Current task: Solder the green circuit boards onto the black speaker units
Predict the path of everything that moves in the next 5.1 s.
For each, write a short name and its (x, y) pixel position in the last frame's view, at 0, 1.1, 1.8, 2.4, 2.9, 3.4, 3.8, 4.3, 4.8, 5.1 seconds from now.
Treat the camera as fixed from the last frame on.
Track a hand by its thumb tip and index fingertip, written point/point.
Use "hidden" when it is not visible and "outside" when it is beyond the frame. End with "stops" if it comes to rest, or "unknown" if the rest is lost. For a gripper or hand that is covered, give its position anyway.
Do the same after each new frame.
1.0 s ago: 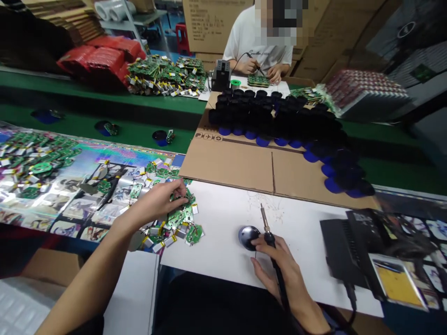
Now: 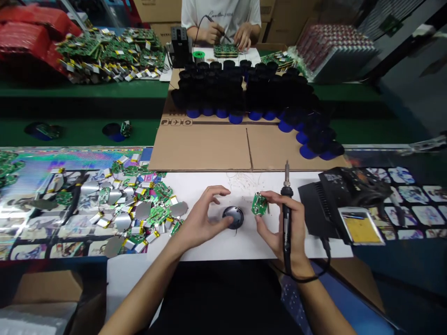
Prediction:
black soldering iron: (286, 216) (253, 217) (258, 208) (263, 212) (258, 211) (261, 211) (279, 221) (298, 220) (286, 222) (284, 221)
black and blue speaker unit: (233, 218) (233, 206) stops
green circuit board with battery: (260, 205) (236, 211) (235, 213) (236, 211) (235, 209) (236, 211) (238, 209) stops
left hand: (235, 218)/(232, 196) (228, 205)/(227, 205) (234, 207)/(233, 208) (233, 206)/(232, 208) (237, 215)/(234, 209) (236, 212)/(235, 211) (230, 216)/(233, 218) stops
right hand: (255, 216)/(272, 199) (241, 221)/(236, 208) (238, 207)/(242, 198) (243, 211)/(243, 202) (240, 211)/(239, 202) (240, 211)/(243, 202) (262, 219)/(257, 209) (281, 216)/(281, 210) (270, 218)/(272, 218) (267, 219)/(269, 217)

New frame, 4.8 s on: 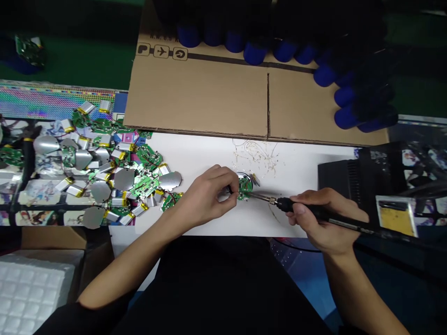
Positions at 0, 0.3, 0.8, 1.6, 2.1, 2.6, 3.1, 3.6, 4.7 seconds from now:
black soldering iron: (311, 210) (306, 208) (305, 208) (338, 210) (270, 201) (282, 203) (317, 257) (290, 250) (289, 253)
left hand: (232, 192)/(238, 197) (232, 191)/(238, 196) (232, 191)/(238, 196) (231, 192)/(237, 196) (236, 193)/(238, 194) (243, 193)/(242, 192) (242, 191)/(240, 192) (239, 190)/(236, 193) (239, 190)/(237, 192)
right hand: (287, 203)/(291, 202) (282, 202)/(285, 201) (281, 201)/(285, 200) (325, 199)/(326, 198) (245, 204)/(253, 194) (260, 200)/(259, 188) (291, 236)/(304, 234) (269, 232)/(277, 229) (266, 232)/(273, 230)

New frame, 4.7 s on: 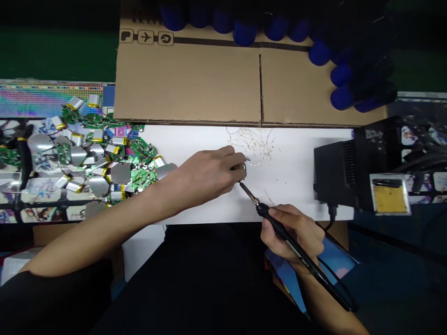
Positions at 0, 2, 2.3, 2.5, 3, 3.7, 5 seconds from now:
black soldering iron: (283, 233) (285, 198) (295, 200) (298, 203) (197, 191) (244, 178) (282, 174)
black and blue speaker unit: (240, 168) outside outside hidden hidden hidden hidden
green circuit board with battery: (243, 168) outside outside hidden hidden hidden hidden
black and blue speaker unit: hidden (171, 10) (171, 10) (171, 10) (162, 5) (132, 125) (228, 180)
green circuit board with battery: (168, 193) (168, 193) (168, 193) (168, 193) (168, 193) (204, 171) (243, 165)
left hand: (233, 177)/(232, 179) (82, 44)/(46, 32) (85, 29)/(41, 18) (148, 31)/outside (175, 31)/(164, 7) (148, 147)/(120, 122) (236, 165)/(245, 156)
right hand: (261, 216)/(267, 212) (273, 184)/(273, 176) (288, 187)/(285, 178) (297, 195)/(281, 170) (186, 196)/(176, 191) (216, 176)/(226, 165) (241, 178)/(259, 164)

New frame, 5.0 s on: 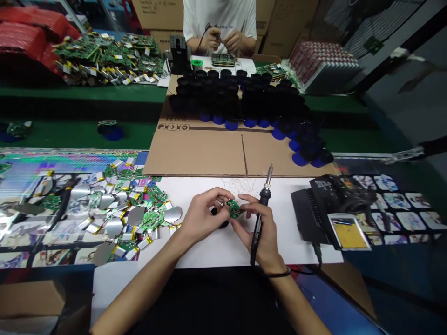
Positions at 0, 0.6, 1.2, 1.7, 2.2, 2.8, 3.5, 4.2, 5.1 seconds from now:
black soldering iron: (261, 214) (259, 208) (261, 210) (262, 222) (251, 224) (241, 221) (249, 217) (246, 216) (263, 228)
green circuit board with battery: (233, 207) (233, 207) (235, 198) (241, 218) (231, 218) (223, 219) (221, 219) (222, 218) (225, 216)
left hand: (228, 208)/(234, 201) (224, 208)/(225, 212) (231, 199)/(224, 201) (218, 230)/(218, 197) (213, 208)/(215, 202) (221, 212)/(218, 215) (218, 212)/(219, 214) (220, 218)/(221, 214) (217, 220)/(219, 222)
right hand: (233, 218)/(243, 207) (244, 211)/(241, 204) (230, 213)/(246, 200) (242, 230)/(246, 217) (233, 231)/(235, 219) (225, 230)/(225, 219) (224, 215)/(236, 211) (226, 216)/(230, 211) (250, 221)/(243, 209)

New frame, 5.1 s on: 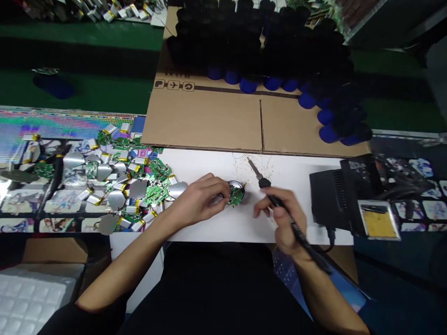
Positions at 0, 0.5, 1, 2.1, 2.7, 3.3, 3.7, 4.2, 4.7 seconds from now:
black soldering iron: (285, 212) (292, 226) (285, 226) (302, 228) (257, 203) (295, 219) (282, 254) (277, 252) (276, 251)
right hand: (269, 204)/(261, 189) (270, 215)/(273, 211) (264, 216)/(265, 213) (282, 215)/(285, 209) (235, 205)/(239, 193) (292, 216)/(291, 194) (264, 236)/(266, 232) (261, 237)/(261, 233) (260, 237)/(260, 231)

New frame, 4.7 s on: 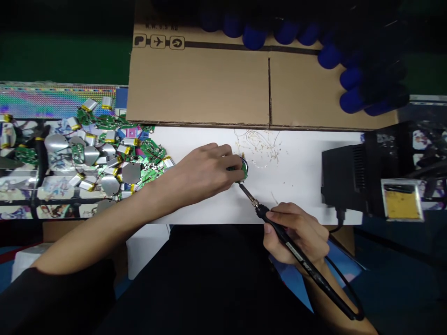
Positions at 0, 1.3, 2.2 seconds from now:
black soldering iron: (283, 235) (327, 236) (272, 201)
black and blue speaker unit: (240, 168) (241, 167) (194, 151)
green circuit board with battery: (244, 169) (244, 168) (189, 146)
left hand: (233, 176)/(230, 180) (232, 173)/(230, 179) (196, 167)/(181, 157)
right hand: (265, 221)/(266, 215) (306, 218)/(310, 214) (248, 197)/(248, 196)

